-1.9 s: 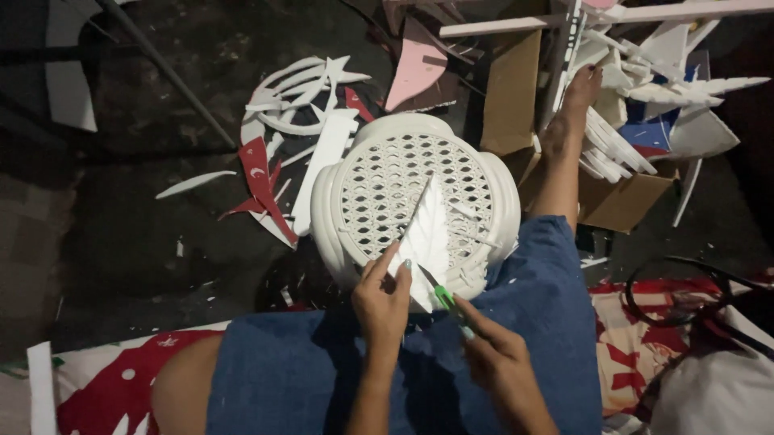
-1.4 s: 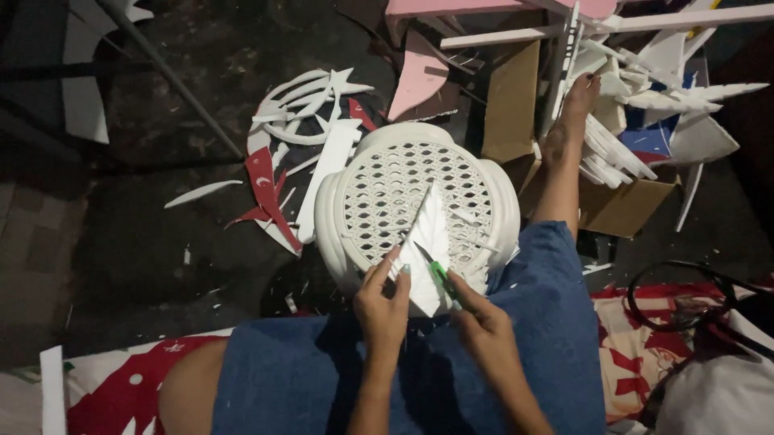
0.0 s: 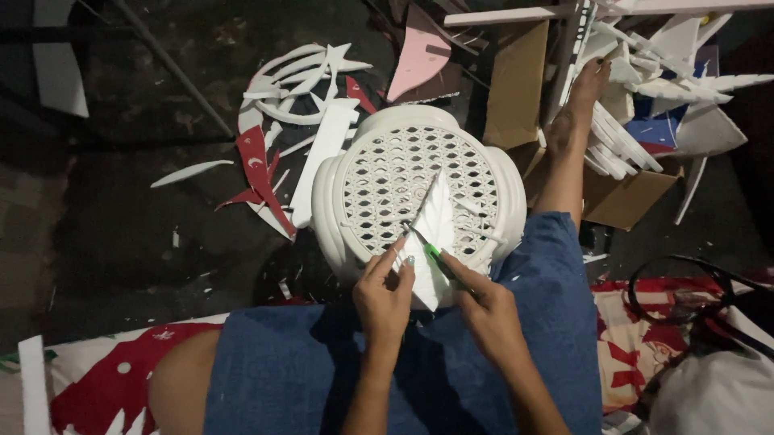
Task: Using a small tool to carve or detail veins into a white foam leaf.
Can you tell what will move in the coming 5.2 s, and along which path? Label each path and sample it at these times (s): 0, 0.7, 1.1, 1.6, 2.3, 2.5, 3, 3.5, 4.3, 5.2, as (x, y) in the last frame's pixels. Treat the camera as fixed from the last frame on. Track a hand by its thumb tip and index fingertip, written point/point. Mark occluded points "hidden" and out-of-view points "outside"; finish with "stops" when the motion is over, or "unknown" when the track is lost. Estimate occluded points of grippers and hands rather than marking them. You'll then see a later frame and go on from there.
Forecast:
white foam leaf: (431, 242) (431, 240) (431, 242) (432, 241) (431, 242) (432, 240) (432, 238) (432, 239) (431, 238) (447, 237)
green utility knife: (435, 256) (438, 270) (441, 283) (455, 274) (438, 272) (442, 272) (441, 270) (432, 273) (427, 278) (485, 272)
right hand: (464, 303)/(445, 256) (463, 317)/(447, 277) (463, 332)/(448, 288) (472, 321)/(463, 275) (456, 328)/(449, 276) (464, 329)/(452, 277) (456, 325)/(446, 274) (448, 335)/(437, 279) (451, 337)/(435, 287) (465, 296)/(462, 289)

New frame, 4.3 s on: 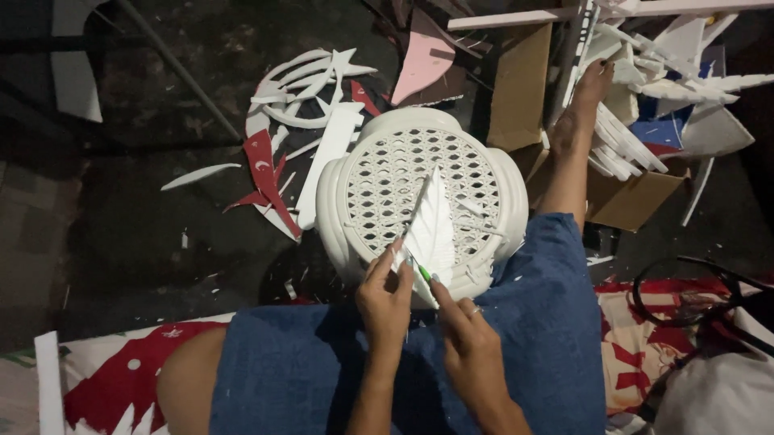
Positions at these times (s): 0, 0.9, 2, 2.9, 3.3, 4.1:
white foam leaf: (431, 237) (447, 236) (431, 225) (426, 222) stops
green utility knife: (427, 277) (485, 270) (443, 273) (432, 270) (449, 295) (416, 267)
left hand: (407, 269)/(400, 241) (405, 276)/(405, 248) (402, 256)/(399, 239) stops
right hand: (451, 335)/(435, 285) (465, 295)/(462, 288) (465, 312)/(454, 273) (455, 310)/(441, 273) (477, 337)/(459, 295) (434, 323)/(422, 271)

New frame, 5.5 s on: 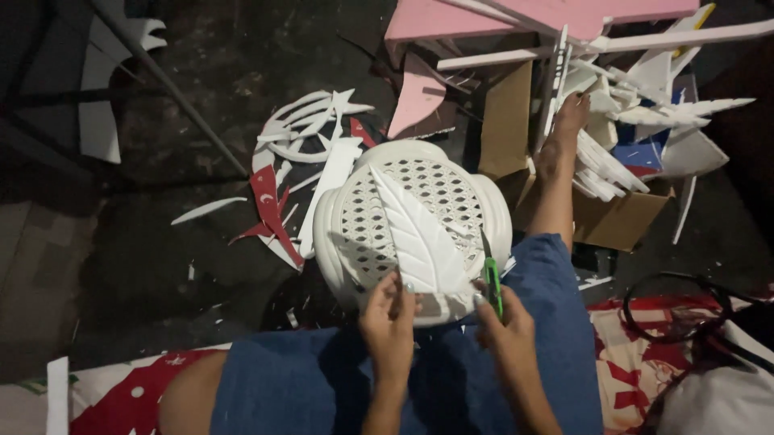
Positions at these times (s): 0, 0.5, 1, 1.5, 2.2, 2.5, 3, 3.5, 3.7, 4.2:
white foam leaf: (418, 242) (413, 281) (406, 280) (409, 291) (415, 323) (406, 319) (402, 313) (371, 284) (369, 270) (360, 277)
green utility knife: (492, 280) (482, 304) (513, 300) (501, 298) (512, 297) (526, 296) (511, 298) (484, 315) (462, 307) (433, 293)
left hand: (412, 294)/(403, 273) (403, 291)/(391, 266) (395, 289)/(385, 273) (403, 308)/(399, 295) (447, 333)/(417, 302) (439, 330)/(434, 319) (437, 325)/(416, 293) (412, 302)/(409, 299) (398, 281)/(388, 281) (394, 283)/(384, 276)
right hand: (480, 305)/(475, 283) (467, 330)/(465, 327) (494, 316)/(485, 311) (475, 318)/(474, 308) (484, 315)/(481, 305) (493, 316)/(495, 307) (483, 315)/(484, 307) (497, 349)/(486, 315) (479, 348)/(469, 302) (452, 338)/(437, 294)

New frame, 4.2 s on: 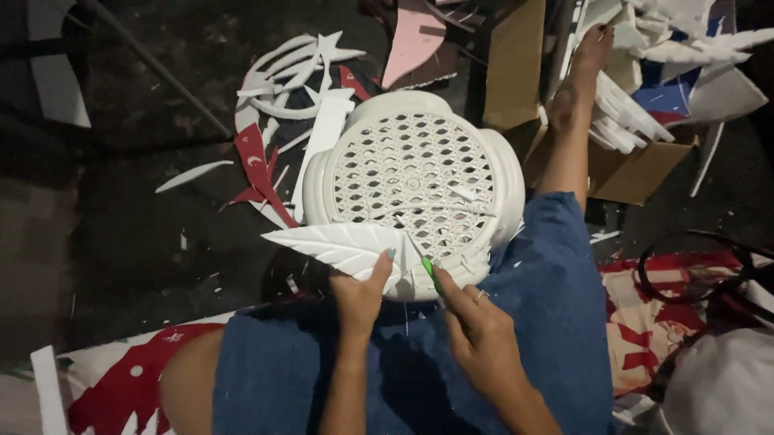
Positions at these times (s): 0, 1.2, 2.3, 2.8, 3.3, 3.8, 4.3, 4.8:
green utility knife: (431, 268) (421, 258) (428, 259) (486, 248) (482, 244) (421, 284) stops
right hand: (451, 315)/(435, 269) (441, 304)/(429, 261) (448, 307)/(435, 263) (493, 274)/(496, 239) (490, 287)/(490, 241) (435, 298)/(416, 262) (433, 298)/(410, 264) (434, 292)/(408, 262)

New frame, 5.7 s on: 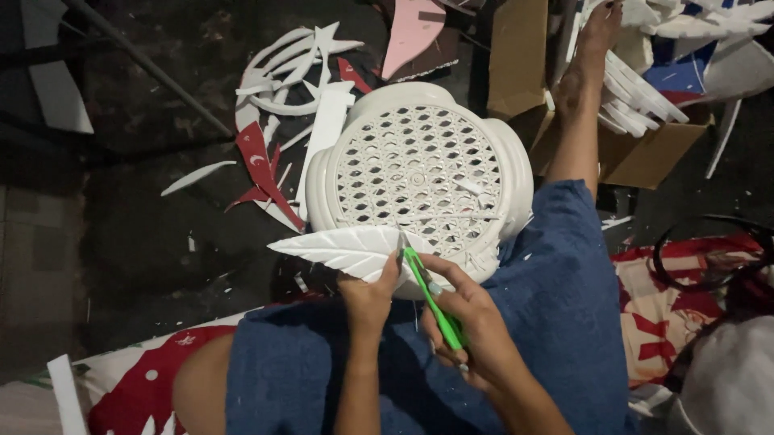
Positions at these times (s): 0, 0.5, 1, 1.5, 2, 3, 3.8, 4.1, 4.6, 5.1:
green utility knife: (426, 288) (429, 294) (427, 288) (415, 256) (412, 253) (408, 252) stops
right hand: (440, 294)/(413, 260) (442, 300)/(413, 267) (442, 293)/(414, 262) (445, 316)/(425, 263) (442, 311)/(419, 265) (440, 305)/(412, 261) (439, 295)/(410, 252) (443, 307)/(415, 263) stops

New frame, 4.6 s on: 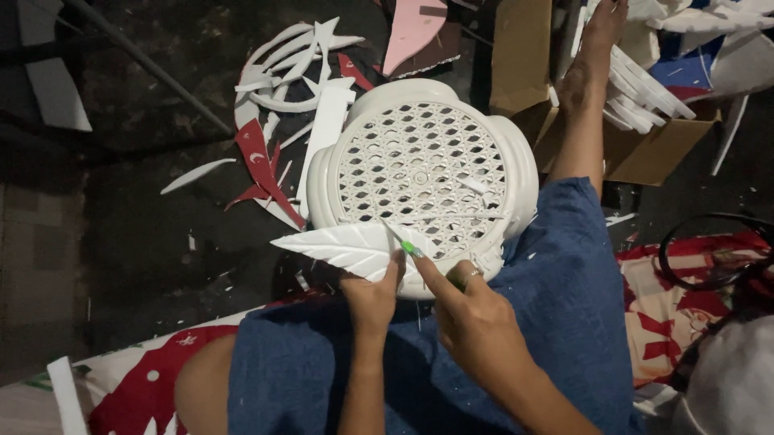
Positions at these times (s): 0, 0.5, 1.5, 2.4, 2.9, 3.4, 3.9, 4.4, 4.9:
white foam leaf: (358, 248) (357, 248) (357, 249) (369, 241) (414, 257) (418, 269) (422, 282) (428, 289) (400, 298)
green utility knife: (411, 250) (409, 245) (414, 244) (481, 214) (473, 226) (499, 235) (495, 262) (500, 234) (493, 319)
left hand: (399, 257)/(385, 251) (399, 256)/(379, 248) (395, 259)/(382, 249) (408, 261)/(388, 255) (434, 293)/(422, 261) (436, 303)/(427, 281) (420, 290)/(415, 274) (427, 299)/(422, 284) (420, 299)/(407, 282)
right hand: (445, 302)/(422, 261) (444, 299)/(419, 254) (450, 303)/(423, 253) (497, 251)/(489, 213) (461, 260)/(459, 253) (486, 262)/(483, 248) (470, 300)/(467, 283) (494, 263)/(497, 234) (522, 363)/(497, 314)

